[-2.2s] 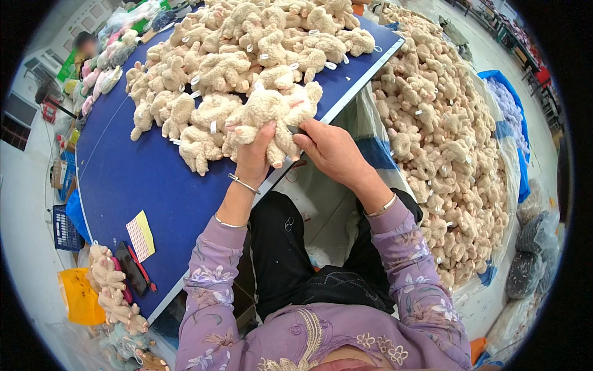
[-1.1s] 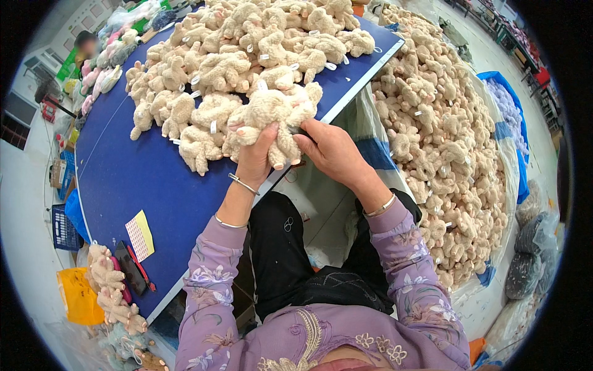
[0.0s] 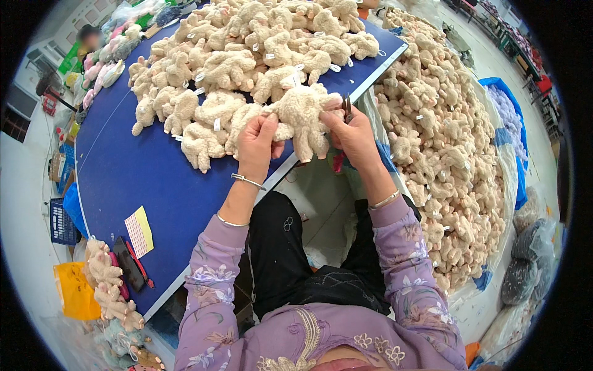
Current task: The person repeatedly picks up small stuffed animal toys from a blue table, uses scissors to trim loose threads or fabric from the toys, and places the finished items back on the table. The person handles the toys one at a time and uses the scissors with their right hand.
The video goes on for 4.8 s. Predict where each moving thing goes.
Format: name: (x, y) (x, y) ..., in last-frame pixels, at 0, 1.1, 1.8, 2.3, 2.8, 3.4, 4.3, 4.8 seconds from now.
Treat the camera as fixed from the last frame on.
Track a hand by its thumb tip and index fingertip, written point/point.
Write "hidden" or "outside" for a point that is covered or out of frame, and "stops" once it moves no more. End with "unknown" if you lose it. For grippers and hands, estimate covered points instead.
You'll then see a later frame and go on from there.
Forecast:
cream plush bunny: (304, 116) (307, 120) (306, 125) (310, 122) (314, 126) stops
left hand: (273, 118)/(275, 130) (262, 115)/(270, 116) (301, 140)/(293, 117) (293, 134)/(292, 121) (295, 131)/(291, 130) (296, 135)/(294, 127) (301, 138)/(298, 133) (292, 129)/(297, 134)
right hand: (324, 114)/(324, 113) (331, 119)/(318, 97) (319, 126)/(316, 119) (325, 123)/(318, 116) (333, 123)/(323, 115) (331, 128)/(321, 120) (334, 125)/(325, 116) (325, 122)/(318, 116)

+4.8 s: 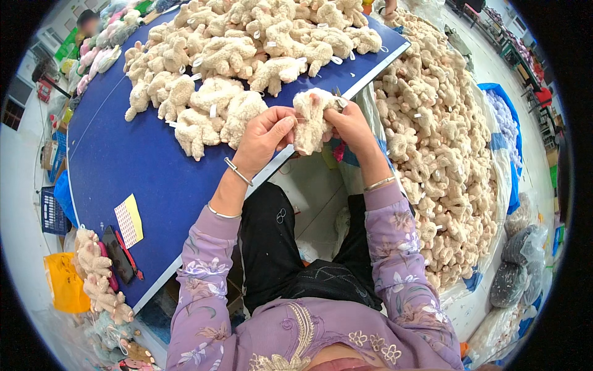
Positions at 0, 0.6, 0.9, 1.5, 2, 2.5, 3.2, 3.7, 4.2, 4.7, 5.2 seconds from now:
small dark thread snips with pink ribbon: (339, 98) (344, 100) (337, 102) (315, 127) (312, 124) (317, 118) (323, 109) (315, 108) (331, 103) (295, 135) (303, 135)
cream plush bunny: (312, 118) (313, 113) (306, 104) (312, 96) (312, 94) (315, 111) hidden hidden hidden hidden hidden
cream plush bunny: (241, 114) (241, 114) (241, 114) (241, 114) (241, 114) (241, 114) (261, 116) (288, 130) (294, 118) (303, 107) (299, 107)
left hand: (291, 119)/(296, 124) (290, 122)/(296, 126) (277, 111)/(289, 105) (283, 112)/(296, 107) (290, 118)/(301, 118) (294, 123)/(304, 127) (260, 122)/(244, 95) (281, 129)/(274, 120) (267, 112)/(272, 118) (273, 112)/(276, 114) (279, 115)/(278, 117)
right hand: (325, 114)/(317, 107) (330, 103)/(333, 99) (319, 107)/(325, 105) (312, 111)/(307, 134) (309, 108)/(307, 125) (318, 107)/(325, 106) (304, 111)/(307, 108) (299, 120)/(296, 109) (314, 112)/(314, 103) (293, 121)/(292, 146) (299, 122)/(299, 139)

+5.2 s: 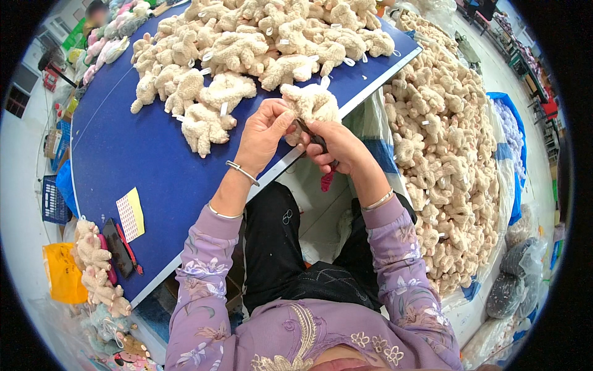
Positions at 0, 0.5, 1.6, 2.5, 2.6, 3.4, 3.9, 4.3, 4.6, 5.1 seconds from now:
small dark thread snips with pink ribbon: (312, 136) (357, 109) (348, 93) (359, 109) (360, 110) (370, 102) (318, 121) (322, 109) (330, 98) (332, 105)
cream plush bunny: (311, 108) (307, 113) (322, 110) (322, 117) (325, 121) hidden hidden hidden hidden hidden
cream plush bunny: (205, 128) (205, 128) (205, 128) (205, 128) (205, 128) (211, 123) (281, 108) (289, 116) (293, 112) (285, 109)
cream plush bunny: (228, 91) (228, 91) (228, 91) (228, 91) (228, 91) (228, 91) (237, 106) (241, 101) stops
left hand: (289, 115)/(288, 117) (280, 109)/(284, 111) (324, 145)/(305, 101) (329, 122)/(327, 110) (340, 146)/(338, 126) (218, 133)/(201, 117) (257, 125)/(279, 117) (273, 130)/(276, 125) (276, 137)/(280, 131) (259, 118)/(259, 125)
right hand: (309, 123)/(308, 140) (359, 87)/(346, 103) (342, 94)/(340, 104) (340, 112)/(331, 110) (342, 117)/(335, 118) (362, 100)/(350, 110) (300, 126)/(296, 117) (307, 117)/(302, 117) (317, 103)/(307, 104) (322, 101)/(313, 111)

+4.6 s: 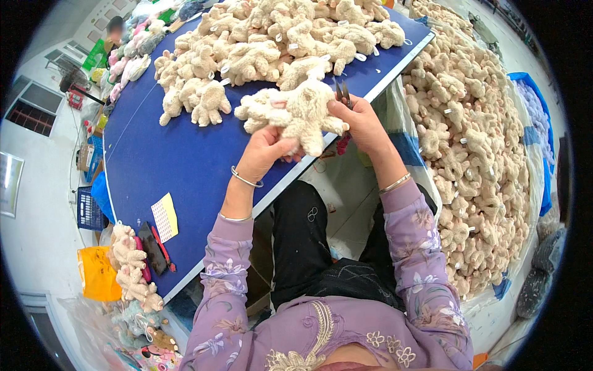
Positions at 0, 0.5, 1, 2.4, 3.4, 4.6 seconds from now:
small dark thread snips with pink ribbon: (343, 96) (346, 102) (338, 113) (334, 121) (372, 98) (340, 119)
cream plush bunny: (309, 113) (300, 111) (296, 125) (289, 108) hidden hidden
cream plush bunny: (258, 108) (258, 108) (258, 108) (258, 108) (256, 103) (281, 121)
left hand: (295, 138)/(299, 132) (277, 122)/(278, 128) (284, 119)/(287, 120) (278, 116)/(278, 122) (261, 111)/(256, 104) (275, 112)/(281, 105)
right hand: (330, 101)/(322, 103) (336, 99)/(329, 109) (319, 126)/(325, 124) (314, 125)/(321, 117) (358, 94)/(350, 98) (315, 128)/(317, 122)

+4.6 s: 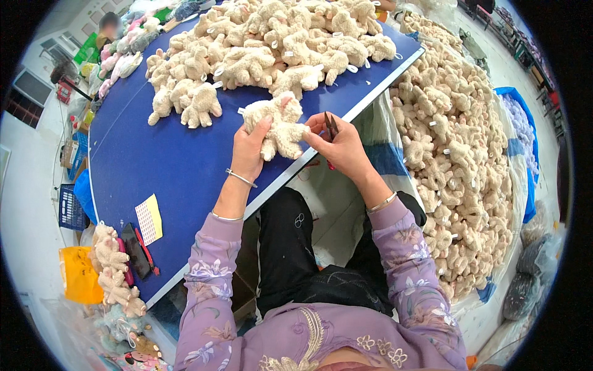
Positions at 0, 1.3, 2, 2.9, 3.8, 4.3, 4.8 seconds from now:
small dark thread snips with pink ribbon: (331, 127) (315, 138) (329, 125) (357, 115) (329, 121) (335, 116) hidden
cream plush bunny: (201, 105) (201, 105) (201, 105) (212, 101) (290, 123) (291, 109) (277, 111)
left hand: (268, 118)/(272, 111) (262, 113)/(260, 108) (261, 113)/(266, 106) (219, 110)/(203, 98) (277, 122)/(285, 108) (272, 115)/(275, 102) (278, 115)/(280, 105)
right hand: (306, 134)/(308, 129) (295, 142)/(305, 144) (304, 138)/(307, 124) (338, 117)/(333, 120) (306, 136)/(306, 117) (314, 120)/(315, 117) (304, 141)/(299, 125)

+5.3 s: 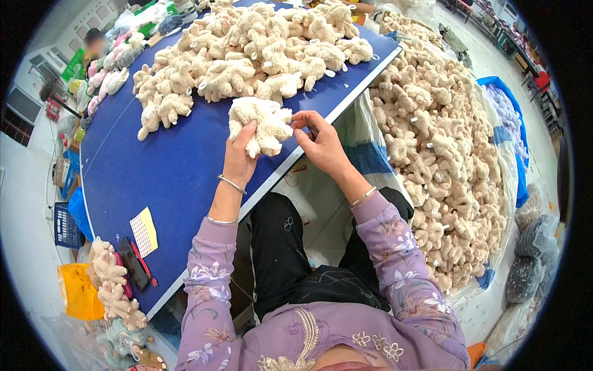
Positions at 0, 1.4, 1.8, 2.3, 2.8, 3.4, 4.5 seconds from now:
small dark thread snips with pink ribbon: hidden hidden (326, 120) (322, 126) (352, 107) (336, 111) (342, 109)
cream plush bunny: (261, 124) (257, 127) (265, 133) (268, 131) (302, 98) hidden hidden
cream plush bunny: (279, 86) (279, 86) (279, 86) (279, 86) (273, 87) (266, 88) (304, 114)
left hand: (252, 122)/(260, 113) (250, 127)/(251, 114) (257, 134)/(261, 118) (261, 131)/(265, 120) (259, 127)/(261, 117) (270, 102)/(260, 90) (286, 141)/(293, 127)
right hand: (296, 133)/(297, 116) (284, 144)/(295, 140) (311, 117)/(302, 122) (302, 128)/(299, 125) (334, 109)/(326, 108) (318, 113)/(316, 116) (318, 112)/(316, 109)

